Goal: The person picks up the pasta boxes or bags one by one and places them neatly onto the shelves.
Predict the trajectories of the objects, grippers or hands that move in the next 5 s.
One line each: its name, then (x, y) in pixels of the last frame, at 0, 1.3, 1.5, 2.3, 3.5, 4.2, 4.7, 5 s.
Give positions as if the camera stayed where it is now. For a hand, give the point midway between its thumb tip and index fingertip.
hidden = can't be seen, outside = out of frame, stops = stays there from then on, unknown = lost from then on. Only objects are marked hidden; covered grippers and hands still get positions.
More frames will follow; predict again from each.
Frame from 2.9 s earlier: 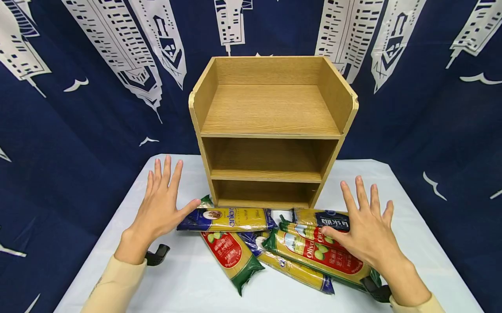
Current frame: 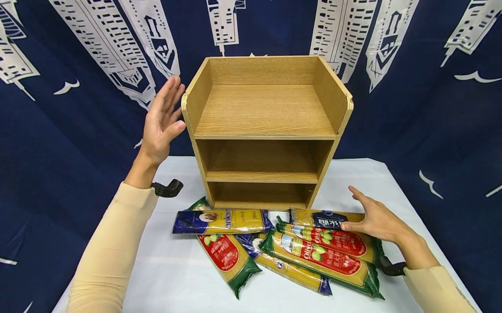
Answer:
La Sicilia spaghetti bag with navy label: (328, 220) (329, 220) (328, 220) (330, 222) (334, 227) (336, 227) stops
left hand: (184, 99) (193, 98) stops
right hand: (350, 206) (350, 223) (350, 221) (353, 223) (357, 234) (361, 233) (364, 234) (367, 234)

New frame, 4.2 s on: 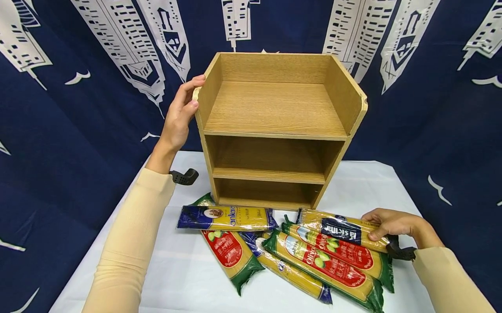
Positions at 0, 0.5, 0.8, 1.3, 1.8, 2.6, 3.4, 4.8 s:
La Sicilia spaghetti bag with navy label: (344, 230) (345, 230) (347, 229) (345, 229) (342, 227) (341, 202) (346, 166) (333, 139)
right hand: (368, 236) (370, 237) (374, 238) (370, 238) (368, 238) (367, 222) (362, 193) (349, 167)

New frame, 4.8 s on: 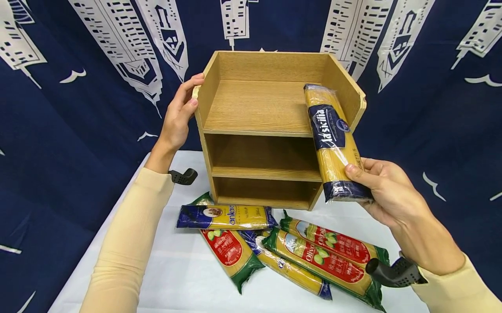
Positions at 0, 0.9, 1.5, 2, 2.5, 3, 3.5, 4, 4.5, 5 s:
La Sicilia spaghetti bag with navy label: (333, 137) (327, 124) (326, 121) (327, 121) (328, 121) (324, 113) (321, 107) (319, 102) stops
right hand: (348, 164) (341, 140) (341, 140) (355, 151) (339, 151) (334, 138) (331, 129) (330, 122) (331, 121) (341, 126)

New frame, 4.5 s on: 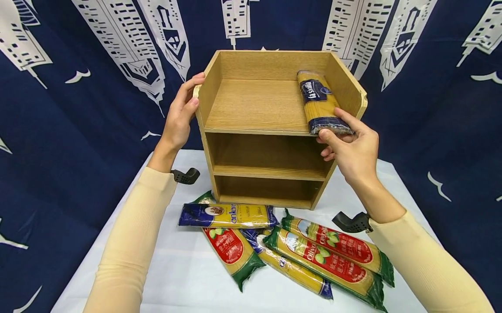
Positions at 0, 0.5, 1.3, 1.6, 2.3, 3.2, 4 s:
right hand: (332, 119) (342, 125) (336, 163) (314, 182) (283, 201) (266, 201) (256, 205)

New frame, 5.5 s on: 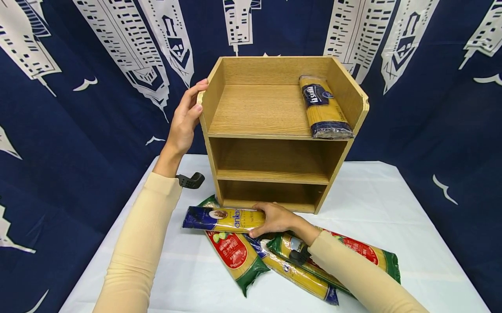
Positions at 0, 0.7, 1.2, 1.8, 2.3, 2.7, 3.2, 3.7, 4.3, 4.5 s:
yellow and blue Ankara spaghetti bag: (233, 219) (233, 220) (232, 222) (232, 223) (233, 225) (231, 231) (232, 234) (237, 234) (243, 233) (246, 232)
right hand: (256, 220) (259, 223) (258, 228) (259, 231) (257, 236) (255, 239) (254, 242) (259, 241) (266, 238) (269, 239)

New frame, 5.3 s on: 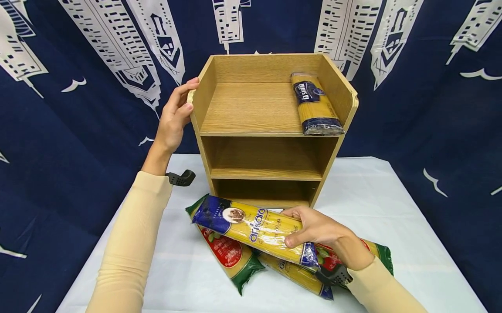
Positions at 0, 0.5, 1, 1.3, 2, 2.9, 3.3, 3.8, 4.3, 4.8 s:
yellow and blue Ankara spaghetti bag: (256, 228) (267, 225) (280, 212) (285, 202) (304, 179) (291, 154) (286, 146) (282, 136) (281, 127) (281, 125)
right hand: (282, 236) (294, 232) (310, 225) (315, 218) (330, 203) (307, 176) (297, 167) (287, 155) (284, 144) (285, 141)

